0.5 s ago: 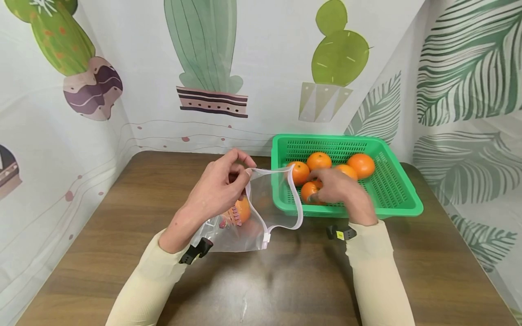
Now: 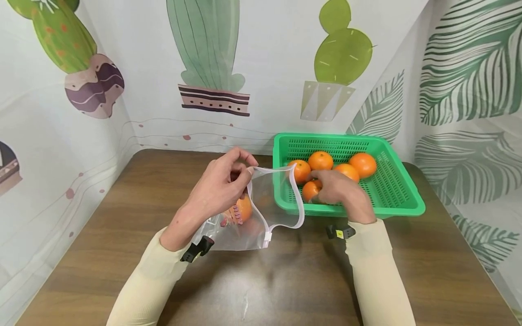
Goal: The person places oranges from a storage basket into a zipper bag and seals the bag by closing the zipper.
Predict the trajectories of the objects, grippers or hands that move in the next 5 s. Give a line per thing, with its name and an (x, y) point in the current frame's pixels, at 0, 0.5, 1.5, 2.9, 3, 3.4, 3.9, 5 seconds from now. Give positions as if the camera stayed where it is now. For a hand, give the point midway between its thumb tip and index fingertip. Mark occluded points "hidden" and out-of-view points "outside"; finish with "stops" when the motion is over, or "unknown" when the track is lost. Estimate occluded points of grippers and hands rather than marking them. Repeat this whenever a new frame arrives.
orange: (313, 191) (314, 192) (314, 192) (323, 185) (323, 186) (325, 189) (322, 195) (299, 204)
right hand: (313, 188) (310, 192) (312, 192) (319, 186) (319, 187) (320, 188) (314, 196) (292, 207)

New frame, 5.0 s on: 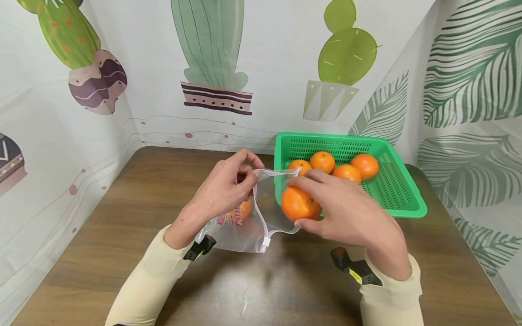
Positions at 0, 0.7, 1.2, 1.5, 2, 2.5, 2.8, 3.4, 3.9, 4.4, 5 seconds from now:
orange: (300, 204) (290, 207) (280, 210) (274, 211) (267, 215) (260, 219) (258, 219) (256, 219) (253, 215) stops
right hand: (294, 207) (285, 209) (275, 215) (270, 216) (265, 221) (266, 224) (264, 223) (260, 223) (259, 223) (260, 223) (267, 220)

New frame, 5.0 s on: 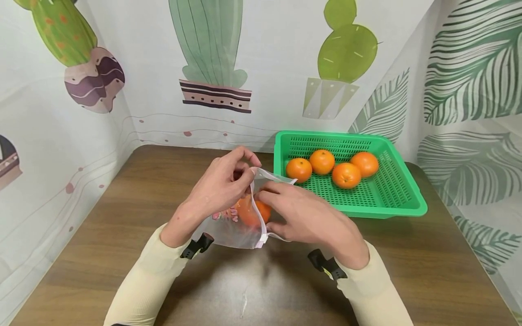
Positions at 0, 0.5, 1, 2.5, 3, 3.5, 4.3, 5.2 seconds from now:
right hand: (267, 220) (266, 215) (274, 211) (337, 165) (343, 164) (339, 170) (336, 183) (335, 179)

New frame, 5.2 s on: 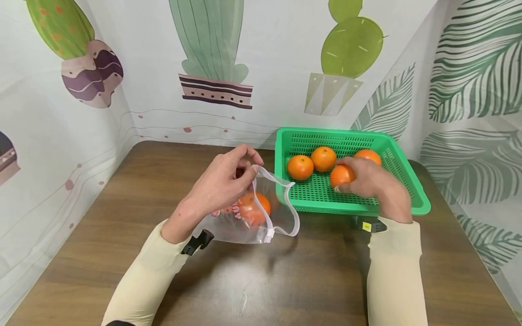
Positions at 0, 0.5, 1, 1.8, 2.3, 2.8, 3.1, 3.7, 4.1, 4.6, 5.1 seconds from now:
orange: (343, 177) (343, 173) (341, 176) (330, 185) (317, 193) (306, 200) (299, 204) (287, 208) (282, 206) (276, 204) (272, 200)
right hand: (337, 177) (337, 173) (335, 175) (323, 187) (311, 195) (300, 203) (293, 208) (283, 215) (278, 213) (272, 209) (266, 202)

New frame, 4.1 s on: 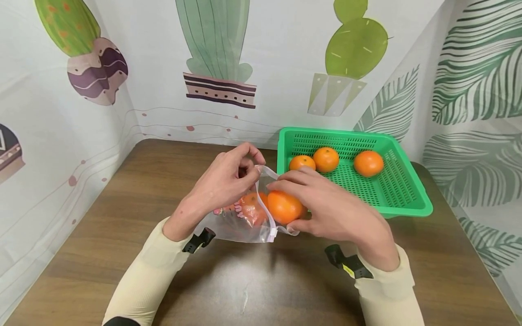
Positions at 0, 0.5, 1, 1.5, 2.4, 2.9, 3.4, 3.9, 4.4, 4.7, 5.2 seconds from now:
orange: (285, 206) (279, 203) (275, 199) (270, 196) (261, 196) (248, 195) (243, 204) stops
right hand: (281, 212) (275, 208) (269, 201) (265, 196) (265, 195) (266, 192) (267, 200) (264, 199) (264, 196) (271, 192) (284, 183)

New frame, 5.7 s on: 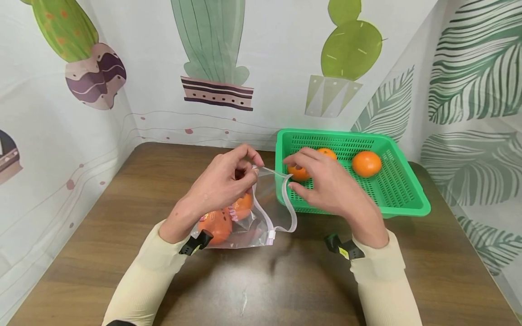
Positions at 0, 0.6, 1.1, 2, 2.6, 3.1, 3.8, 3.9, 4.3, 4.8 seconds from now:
orange: (299, 169) (299, 169) (299, 169) (298, 169) (299, 175) (301, 181) (301, 182) (301, 182) (304, 179) (306, 177)
right hand: (289, 176) (296, 168) (297, 168) (298, 171) (299, 176) (300, 181) (301, 182) (301, 182) (302, 179) (304, 178)

